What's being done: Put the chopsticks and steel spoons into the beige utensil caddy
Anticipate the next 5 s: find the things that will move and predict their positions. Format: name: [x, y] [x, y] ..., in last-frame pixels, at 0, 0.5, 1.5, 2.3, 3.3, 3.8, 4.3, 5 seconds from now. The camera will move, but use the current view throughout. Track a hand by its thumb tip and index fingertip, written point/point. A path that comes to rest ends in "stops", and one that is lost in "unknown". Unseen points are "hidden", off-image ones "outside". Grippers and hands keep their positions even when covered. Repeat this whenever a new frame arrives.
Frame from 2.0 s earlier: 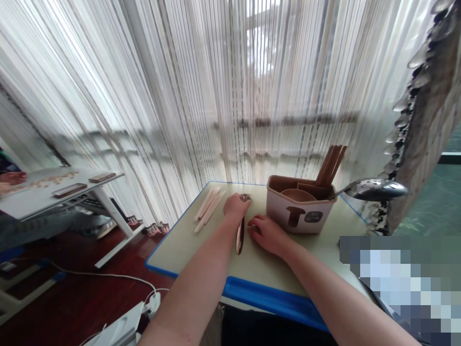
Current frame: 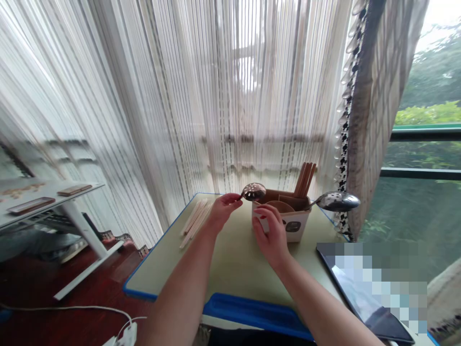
slotted steel spoon: [242, 196] [255, 205] [340, 167] [322, 197] stops
left hand: [242, 201]/[240, 196] [253, 213]/[254, 205] [326, 189]/[323, 183] [318, 204]/[316, 205] [318, 211]/[305, 209] [226, 197]/[223, 194] [188, 213]/[189, 216] [187, 214]/[189, 216]
right hand: [256, 219]/[255, 210] [279, 207]/[272, 197] [418, 160]/[413, 145] [364, 193]/[350, 183] [347, 203]/[345, 192] [279, 199]/[278, 186] [209, 220]/[202, 215] [194, 242]/[190, 232]

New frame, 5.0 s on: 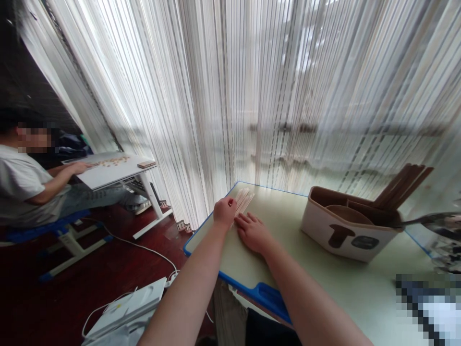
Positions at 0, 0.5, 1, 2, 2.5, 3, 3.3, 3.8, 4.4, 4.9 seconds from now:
wrapped pale chopsticks: hidden hidden [249, 215] [251, 217] [251, 219] [251, 209] [257, 205] [263, 201] [268, 204] [299, 203]
left hand: [233, 202]/[234, 204] [235, 203]/[235, 205] [236, 201]/[236, 204] [242, 205]/[243, 197] [242, 200]/[244, 199] [248, 211]/[250, 203] [252, 215]/[256, 208] [257, 214]/[256, 212] [265, 218]/[263, 214] [296, 217]/[293, 213]
right hand: [239, 230]/[235, 219] [246, 230]/[239, 219] [246, 227]/[244, 221] [251, 229]/[246, 229] [251, 228]/[247, 228] [258, 207]/[254, 200] [259, 205]/[257, 202] [266, 201]/[263, 198] [273, 197]/[269, 194] [318, 182]/[311, 178]

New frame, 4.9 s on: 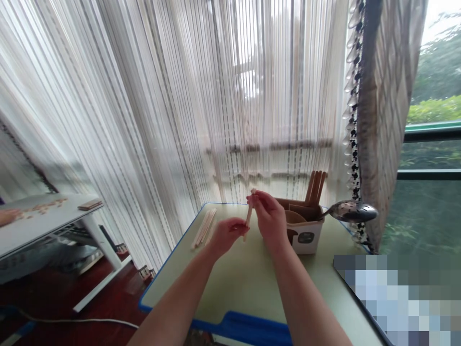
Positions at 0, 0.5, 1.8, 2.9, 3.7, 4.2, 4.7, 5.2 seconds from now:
wrapped pale chopsticks: [249, 216] [283, 185] [302, 208] [305, 209] [313, 215] stops
left hand: [250, 229]/[248, 226] [281, 204]/[278, 200] [307, 216]/[304, 213] [306, 217]/[304, 216] [312, 224]/[311, 223] [303, 214]/[304, 210] [214, 211]/[214, 211] [220, 227]/[218, 227]
right hand: [254, 197]/[251, 193] [292, 162]/[292, 151] [303, 197]/[297, 195] [313, 203]/[304, 203] [311, 204]/[310, 208] [309, 186]/[308, 189] [230, 200]/[224, 197] [232, 225]/[230, 223]

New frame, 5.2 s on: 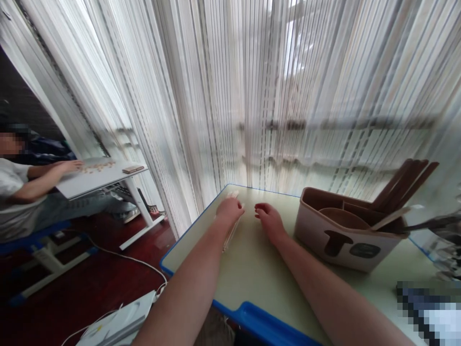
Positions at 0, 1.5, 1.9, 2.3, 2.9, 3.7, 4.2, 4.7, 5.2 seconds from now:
wrapped pale chopsticks: hidden [243, 226] [243, 226] [244, 225] [262, 204] [289, 195] [300, 193] [301, 189] [316, 191]
left hand: [243, 210]/[241, 209] [254, 219]/[253, 219] [252, 224]/[251, 223] [251, 225]/[250, 224] [259, 215]/[259, 215] [272, 224]/[272, 220] [275, 226]/[275, 221] [271, 223]/[272, 215] [290, 218]/[288, 216]
right hand: [258, 211]/[256, 208] [262, 204]/[262, 205] [261, 202]/[262, 203] [263, 197]/[262, 198] [272, 177]/[270, 178] [310, 162]/[306, 160] [329, 156]/[328, 155] [333, 155]/[335, 152] [348, 150]/[347, 146]

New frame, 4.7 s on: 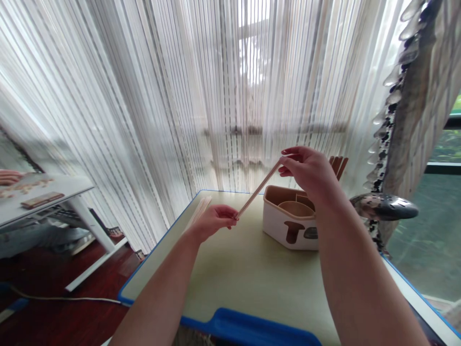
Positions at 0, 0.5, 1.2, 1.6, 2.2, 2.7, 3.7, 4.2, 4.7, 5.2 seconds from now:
wrapped pale chopsticks: [259, 188] [269, 190] [310, 176] [318, 172] [318, 192] [325, 197] [323, 201] [322, 198] [313, 198] [318, 198]
left hand: [238, 224]/[239, 216] [252, 217]/[251, 215] [318, 182]/[309, 180] [321, 182]/[315, 188] [317, 214]/[316, 216] [327, 212]/[321, 216] [317, 213]/[320, 212] [320, 211]/[321, 209] [313, 204]/[317, 204] [318, 207]/[317, 204]
right hand: [279, 158]/[281, 154] [286, 153]/[287, 150] [338, 141]/[333, 142] [344, 136]/[340, 136] [331, 174]/[327, 172] [336, 186]/[332, 185] [340, 194]/[330, 192] [338, 187]/[329, 184] [338, 188]/[328, 188] [335, 189]/[329, 188]

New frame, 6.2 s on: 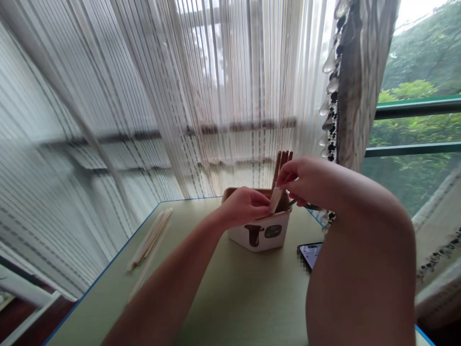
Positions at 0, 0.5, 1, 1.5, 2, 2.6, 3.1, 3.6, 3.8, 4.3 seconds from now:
wrapped pale chopsticks: hidden hidden hidden hidden [168, 243] [165, 241] [164, 228] stops
left hand: [273, 212]/[275, 212] [246, 200]/[250, 201] [160, 216]/[159, 224] [163, 230]/[156, 232] [167, 246]/[165, 239] [165, 219]/[166, 221] [158, 213]/[155, 215] [158, 212]/[155, 214] stops
right hand: [286, 187]/[277, 188] [265, 171]/[266, 172] [180, 207]/[177, 210] [177, 252]/[171, 247] [183, 248]/[179, 245] [189, 232]/[188, 223] [170, 249]/[168, 240] [171, 247]/[172, 234] [171, 245]/[175, 231] [177, 240]/[177, 233]

